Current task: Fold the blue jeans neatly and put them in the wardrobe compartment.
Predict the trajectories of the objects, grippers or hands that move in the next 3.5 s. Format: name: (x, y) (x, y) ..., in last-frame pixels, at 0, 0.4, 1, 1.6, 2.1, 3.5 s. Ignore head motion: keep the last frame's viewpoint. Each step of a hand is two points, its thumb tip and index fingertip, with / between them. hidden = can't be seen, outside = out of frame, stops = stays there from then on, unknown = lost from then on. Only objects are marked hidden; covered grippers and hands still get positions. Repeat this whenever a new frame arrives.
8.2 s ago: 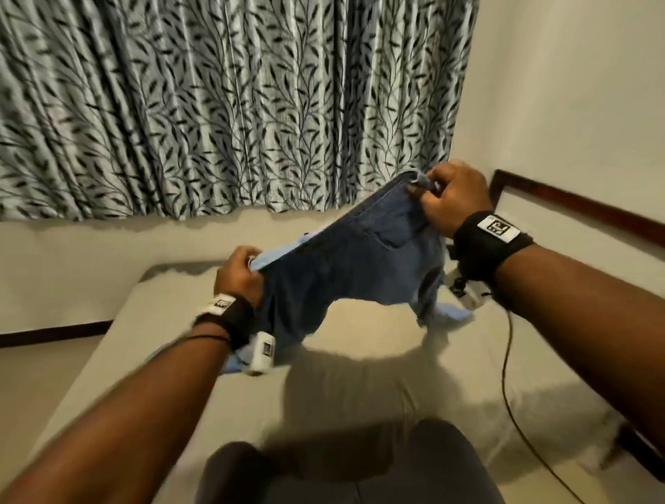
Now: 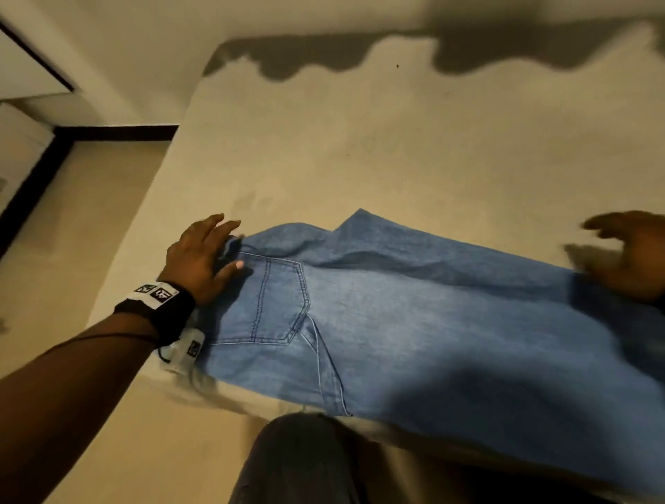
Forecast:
blue jeans: (457, 338) (417, 327) (413, 342) (458, 343) (407, 343) (445, 336)
left hand: (246, 263)/(232, 221) (245, 294)/(214, 232) (250, 345)/(255, 265) (254, 360)/(250, 290) (308, 347)/(292, 298) (555, 330)/(511, 276)
right hand: (534, 234)/(541, 218) (366, 206)/(380, 215) (329, 302)/(346, 226) (316, 452)/(332, 355) outside/(535, 412) outside

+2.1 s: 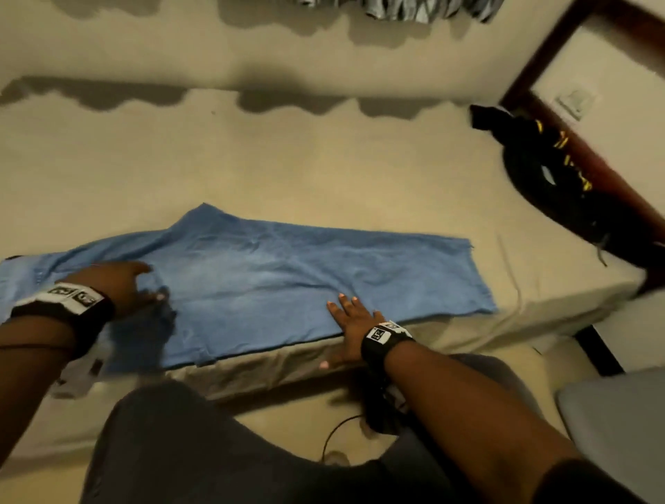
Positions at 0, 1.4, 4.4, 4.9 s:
blue jeans: (249, 286) (279, 283) (267, 281) (276, 284)
left hand: (169, 298)/(147, 273) (331, 253)/(309, 235) (85, 313)/(34, 324) unknown
right hand: (323, 366)/(331, 301) (449, 246)/(463, 231) (434, 257)/(458, 248) (476, 263)/(485, 270)

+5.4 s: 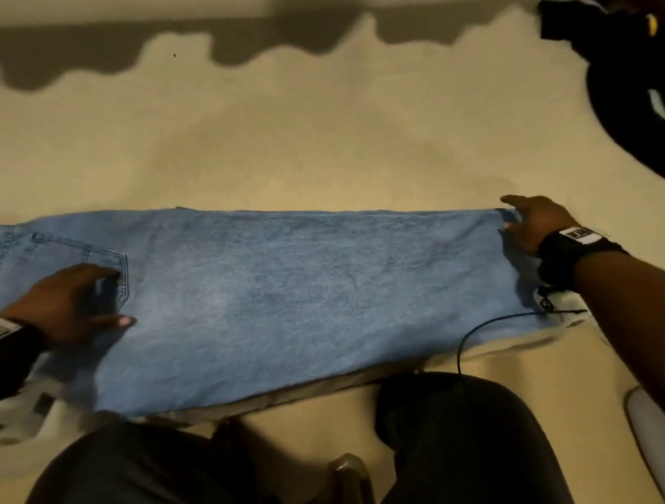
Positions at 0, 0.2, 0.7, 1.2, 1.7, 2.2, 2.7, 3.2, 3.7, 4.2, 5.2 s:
blue jeans: (265, 301) (270, 301) (268, 307) (274, 309) (289, 306) (256, 329) (262, 304) (225, 316) (217, 308) (231, 300) (267, 299)
left hand: (189, 350)/(186, 271) (162, 330)/(140, 259) (239, 326)/(249, 260) (270, 319)/(267, 235) (275, 393)/(245, 323) (127, 386)/(100, 370) outside outside outside (196, 419)/(184, 332) (296, 373)/(288, 319)
right hand: (502, 228)/(505, 201) (493, 219)/(500, 220) (375, 289)/(379, 233) (473, 252)/(504, 215) (454, 351)/(474, 275) (239, 427)/(253, 337) (296, 376)/(341, 320) (163, 445)/(172, 384) (132, 426)/(156, 384) (229, 421)/(230, 330) (543, 297)/(550, 299)

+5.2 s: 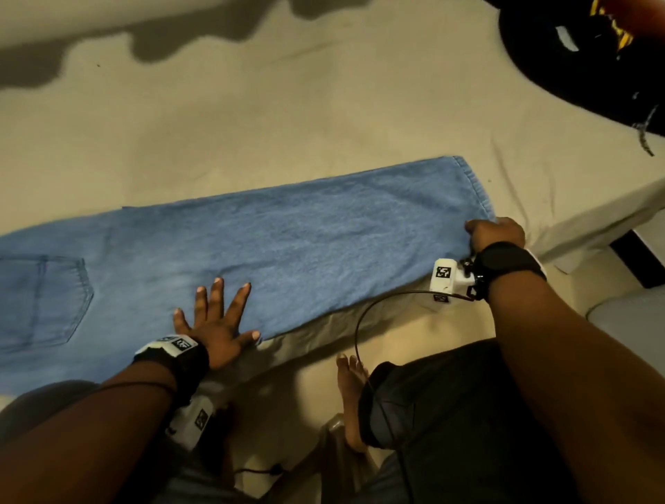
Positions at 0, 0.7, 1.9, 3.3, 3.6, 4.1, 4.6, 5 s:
blue jeans: (218, 270) (121, 293) (131, 287) (118, 293) (119, 294) (125, 292) (123, 291) (105, 299)
left hand: (259, 333)/(245, 287) (218, 262)/(206, 264) (203, 267)/(210, 223) (248, 339)/(206, 276) (252, 335)/(210, 273) (241, 279)/(197, 222) (245, 280)/(209, 233) (252, 340)/(224, 291)
right hand: (467, 223)/(477, 225) (255, 237)/(269, 220) (313, 261)/(341, 232) (250, 329)/(272, 256) (241, 315)/(264, 249) (233, 255)/(269, 194) (241, 278)/(263, 232) (279, 300)/(303, 247)

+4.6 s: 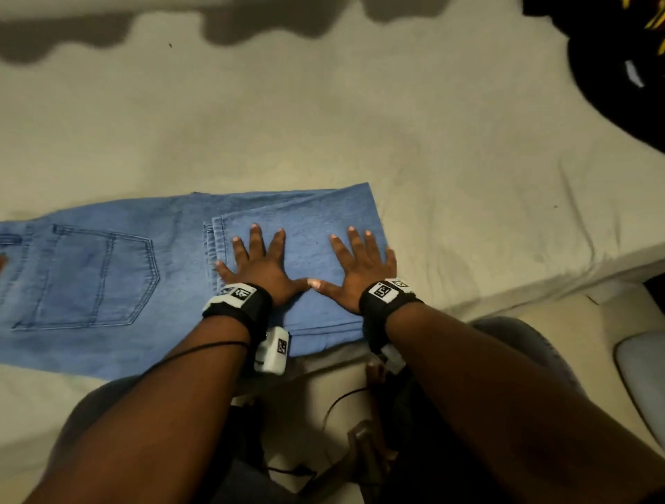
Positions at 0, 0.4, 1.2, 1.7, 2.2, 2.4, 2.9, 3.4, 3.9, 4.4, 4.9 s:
blue jeans: (197, 281) (186, 288) (187, 295) (194, 300) (258, 293) (218, 313) (217, 297) (210, 298) (203, 304) (195, 324) (196, 317)
left hand: (317, 283)/(281, 231) (324, 346)/(296, 292) (302, 366)/(256, 301) (303, 364)/(272, 298) (306, 327)/(283, 296) (294, 271)/(297, 267) (269, 291)/(270, 275) (223, 312)/(213, 295) (235, 341)/(209, 317) (298, 401)/(258, 315) (280, 378)/(285, 320)
right hand: (314, 281)/(336, 236) (354, 307)/(378, 256) (368, 306)/(392, 280) (400, 279)/(409, 284) (446, 265)/(453, 266) (337, 289)/(338, 260) (301, 265)/(310, 248) (302, 274)/(321, 249) (297, 332)/(342, 273) (300, 347)/(350, 280) (307, 327)/(333, 268)

